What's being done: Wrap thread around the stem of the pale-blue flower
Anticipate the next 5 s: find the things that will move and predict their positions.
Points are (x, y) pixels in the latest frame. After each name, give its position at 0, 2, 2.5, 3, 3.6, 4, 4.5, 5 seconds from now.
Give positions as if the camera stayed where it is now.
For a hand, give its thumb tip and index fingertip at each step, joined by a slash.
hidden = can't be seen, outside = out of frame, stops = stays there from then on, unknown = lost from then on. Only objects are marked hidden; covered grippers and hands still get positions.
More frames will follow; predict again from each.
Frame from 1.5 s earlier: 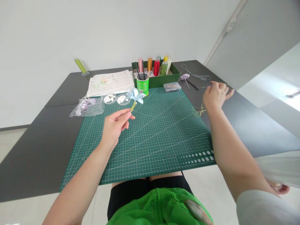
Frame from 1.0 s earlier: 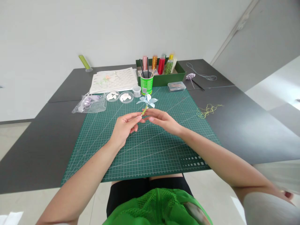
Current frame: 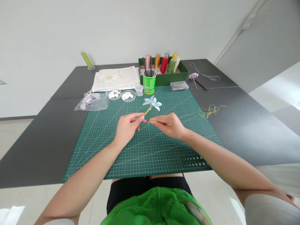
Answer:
pale-blue flower with stem: (150, 108) (157, 114) (149, 106) (142, 102) (158, 125) (165, 134) (169, 135) (155, 111)
left hand: (145, 116)/(146, 114) (148, 122)/(148, 123) (141, 115)/(143, 113) (136, 112)/(137, 109) (149, 128)/(151, 131) (153, 134)/(156, 136) (154, 135)/(156, 136) (146, 119)/(146, 114)
right hand: (152, 122)/(147, 126) (154, 119)/(153, 121) (154, 123)/(150, 124) (156, 129)/(154, 130) (163, 127)/(157, 128) (161, 118)/(155, 119) (157, 115)/(153, 115) (156, 119)/(153, 122)

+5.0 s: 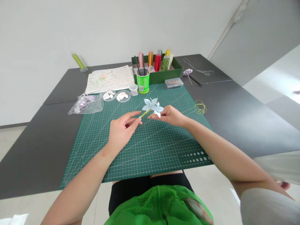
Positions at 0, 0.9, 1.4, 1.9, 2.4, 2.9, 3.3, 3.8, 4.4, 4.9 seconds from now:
pale-blue flower with stem: (150, 110) (141, 102) (142, 104) (150, 112) (161, 131) (163, 135) (160, 127) (141, 104) (143, 106) (153, 116)
loose green thread: (200, 108) (200, 108) (200, 108) (196, 111) (196, 111) (195, 111) (195, 111) (196, 111) (196, 111) (195, 114)
left hand: (141, 119)/(141, 113) (138, 113)/(138, 111) (140, 115)/(141, 112) (143, 120)/(141, 121) (148, 134)/(148, 137) (151, 137)/(150, 141) (149, 132)/(148, 134) (137, 114)/(136, 111) (136, 115)/(137, 113) (144, 125)/(146, 127)
right hand: (151, 118)/(149, 121) (161, 105)/(154, 96) (146, 121)/(143, 122) (153, 123)/(149, 123) (152, 121)/(154, 123) (149, 121)/(150, 122) (149, 121)/(151, 123) (148, 119)/(149, 123) (149, 123)/(145, 128) (152, 123)/(146, 128)

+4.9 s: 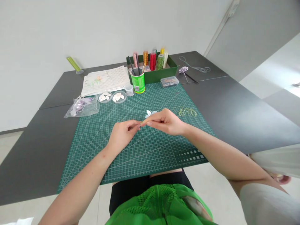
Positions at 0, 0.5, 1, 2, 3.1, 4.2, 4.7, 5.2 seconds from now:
pale-blue flower with stem: (149, 116) (156, 133) (161, 138) (135, 105) (157, 128) (154, 122) (139, 107) (132, 103)
loose green thread: (188, 112) (190, 113) (188, 113) (186, 112) (188, 114) (187, 114) (186, 114) (178, 116)
left hand: (139, 125)/(142, 127) (145, 136)/(148, 138) (149, 140)/(150, 142) (128, 116)/(130, 112) (143, 131)/(144, 131) (141, 127)/(141, 126) (132, 118)/(133, 114) (129, 115)/(129, 111)
right hand: (146, 124)/(141, 128) (151, 115)/(144, 115) (148, 114)/(142, 113) (150, 127)/(146, 128) (150, 119)/(142, 119) (148, 116)/(144, 118) (147, 121)/(142, 122) (159, 103)/(159, 111)

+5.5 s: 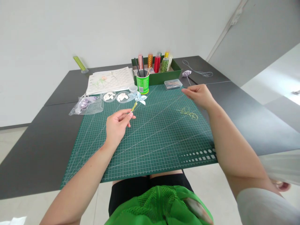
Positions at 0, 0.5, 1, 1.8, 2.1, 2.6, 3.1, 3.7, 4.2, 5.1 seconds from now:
pale-blue flower with stem: (137, 102) (126, 96) (140, 104) (146, 108) (146, 108) (150, 113) (155, 127) (165, 137) (158, 120) (149, 109)
loose green thread: (189, 114) (205, 102) (213, 105) (208, 104) (208, 104) (205, 104) (206, 105) stops
left hand: (133, 114)/(133, 110) (124, 108)/(124, 106) (136, 115)/(136, 112) (140, 118)/(142, 116) (141, 119)/(142, 116) (142, 121)/(144, 120) (148, 132)/(150, 132) (152, 140)/(153, 142) (148, 127)/(147, 124) (145, 119)/(146, 118)
right hand: (181, 90)/(190, 99) (236, 84)/(230, 88) (184, 89)/(179, 83) (141, 124)/(136, 114) (146, 123)/(142, 121) (152, 125)/(148, 127) (153, 124)/(152, 126) (153, 119)/(152, 121) (151, 119)/(152, 122) (143, 116)/(140, 115)

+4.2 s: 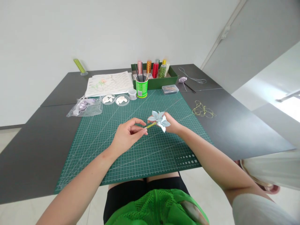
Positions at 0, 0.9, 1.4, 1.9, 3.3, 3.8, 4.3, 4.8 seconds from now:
pale-blue flower with stem: (156, 122) (147, 112) (150, 110) (149, 112) (148, 111) (148, 112) (152, 111) (151, 113)
left hand: (147, 130)/(146, 127) (144, 122)/(144, 120) (145, 124)/(143, 122) (141, 124)/(144, 125) (142, 127)/(144, 127) (141, 127)/(143, 127) (143, 119)/(145, 127) (142, 120)/(144, 128)
right hand: (149, 122)/(150, 125) (142, 119)/(139, 118) (143, 117)/(146, 121) (143, 119)/(148, 121) (143, 121)/(148, 122) (144, 119)/(149, 121) (146, 116)/(150, 120) (145, 118)/(148, 125)

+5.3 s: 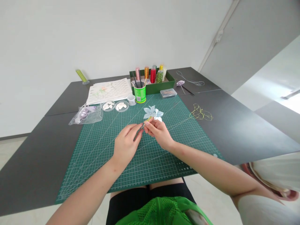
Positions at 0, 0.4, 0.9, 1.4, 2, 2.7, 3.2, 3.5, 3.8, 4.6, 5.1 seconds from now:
pale-blue flower with stem: (151, 117) (152, 118) (147, 120) (148, 117) (144, 117) (142, 118) (159, 139) (163, 145) (163, 143) (143, 116) (140, 114)
loose green thread: (200, 114) (199, 114) (198, 114) (197, 114) (196, 115) (191, 117) (195, 116) stops
left hand: (141, 130)/(143, 125) (140, 129)/(144, 127) (140, 126)/(142, 134) (143, 128)/(142, 134) (138, 125)/(141, 133) (135, 125)/(135, 127) (148, 141)/(148, 146) (152, 146)/(151, 151) (151, 144)/(150, 150) (135, 124)/(134, 128) (133, 124)/(136, 122)
right hand: (144, 121)/(147, 128) (144, 122)/(146, 129) (141, 125)/(145, 131) (141, 125)/(145, 128) (143, 123)/(145, 127) (145, 135)/(144, 137) (153, 121)/(151, 120) (151, 118)/(148, 117) (150, 119)/(147, 119) (148, 125)/(146, 126) (147, 125)/(146, 126)

